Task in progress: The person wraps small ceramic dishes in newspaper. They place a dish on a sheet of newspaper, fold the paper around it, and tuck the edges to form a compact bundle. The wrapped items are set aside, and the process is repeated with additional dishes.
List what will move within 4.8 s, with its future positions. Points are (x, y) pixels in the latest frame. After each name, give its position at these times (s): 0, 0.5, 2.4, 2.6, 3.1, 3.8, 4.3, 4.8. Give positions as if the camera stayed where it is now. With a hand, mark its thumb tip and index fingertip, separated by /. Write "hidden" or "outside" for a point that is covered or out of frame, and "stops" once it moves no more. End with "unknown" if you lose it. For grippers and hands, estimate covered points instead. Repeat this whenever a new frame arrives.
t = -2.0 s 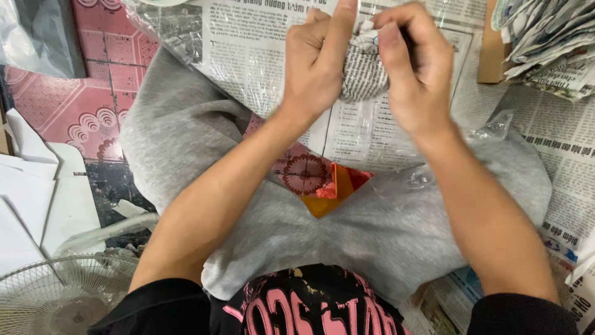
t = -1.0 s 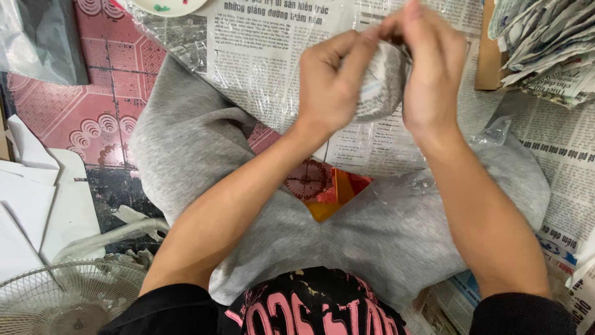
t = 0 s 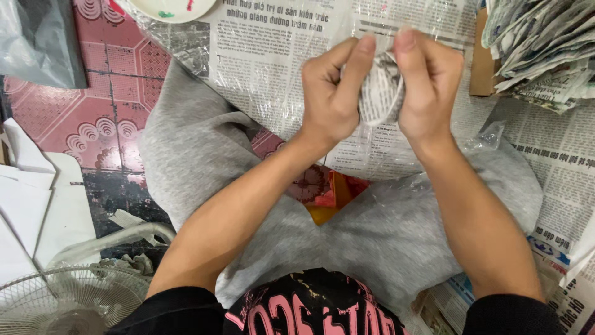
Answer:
newspaper-wrapped dish bundle: (379, 89) (393, 80) hidden hidden hidden hidden hidden hidden
newspaper sheet with green print: hidden hidden hidden hidden hidden (461, 39) (417, 25) (422, 35)
left hand: (366, 45)/(365, 84) (389, 20)/(390, 57) (427, 41)/(425, 22) (431, 68)/(430, 50) (425, 89)/(421, 72) (428, 80)/outside (385, 1)/outside (386, 19)/(393, 20)
right hand: (411, 39)/(390, 72) (424, 36)/(398, 76) (498, 19)/(518, 9) (438, 102)/(460, 81) (493, 103)/(575, 76) (464, 100)/(526, 26) (446, 34)/outside (459, 31)/outside

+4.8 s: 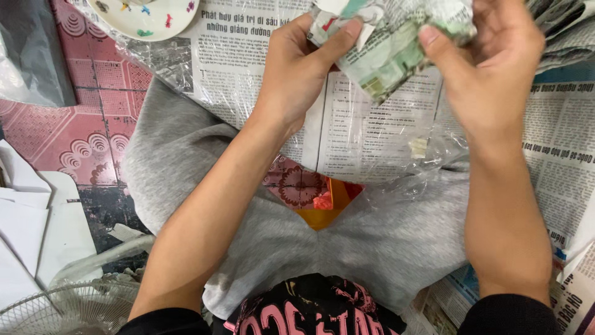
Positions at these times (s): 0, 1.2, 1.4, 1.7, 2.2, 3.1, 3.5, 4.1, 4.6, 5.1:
newspaper sheet with green print: (390, 42) (359, 55) (373, 53) (376, 24) (365, 41) (335, 56) (333, 63) (315, 96) (322, 133) (322, 133)
crumpled newspaper sheet with blue print: hidden hidden hidden hidden hidden hidden hidden (571, 39) (465, 60) (400, 62)
left hand: (353, 28)/(362, 28) outside outside (310, 17)/(309, 5) (299, 21)/outside (351, 59)/outside (360, 96)/(345, 76) (340, 73)/(317, 78) (406, 125)/(386, 4) (344, 22)/(349, 13)
right hand: (426, 36)/outside (390, 97)/(404, 96) (423, 67)/(447, 70) (454, 45)/(476, 45) (414, 42)/outside (566, 32)/(561, 24) (575, 49)/(571, 52) (584, 41)/(585, 33) (540, 46)/(548, 27) (462, 53)/outside

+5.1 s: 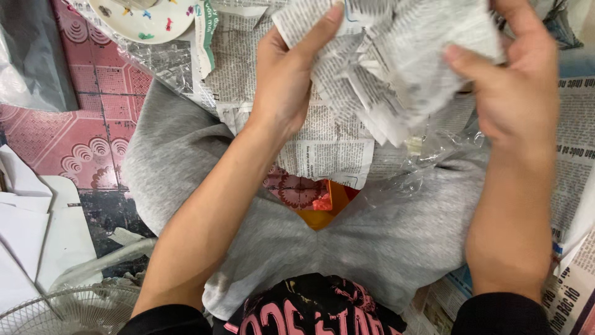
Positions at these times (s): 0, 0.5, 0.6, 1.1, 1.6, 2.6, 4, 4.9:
crumpled newspaper sheet with blue print: (390, 61) (342, 48) (353, 46) (378, 46) (386, 61) (351, 76) (387, 111) (362, 92)
left hand: (334, 22)/(339, 13) (323, 17)/(333, 21) (311, 12)/(319, 15) (319, 8)/(331, 33) (352, 45)/(359, 30) (329, 75)/(329, 26) (324, 13)/(352, 36) (318, 25)/(346, 35)
right hand: (451, 50)/outside (392, 68)/(395, 48) (426, 51)/(427, 45) (483, 41)/(479, 14) (421, 60)/outside (398, 57)/(408, 18) (490, 63)/outside (434, 97)/(427, 40)

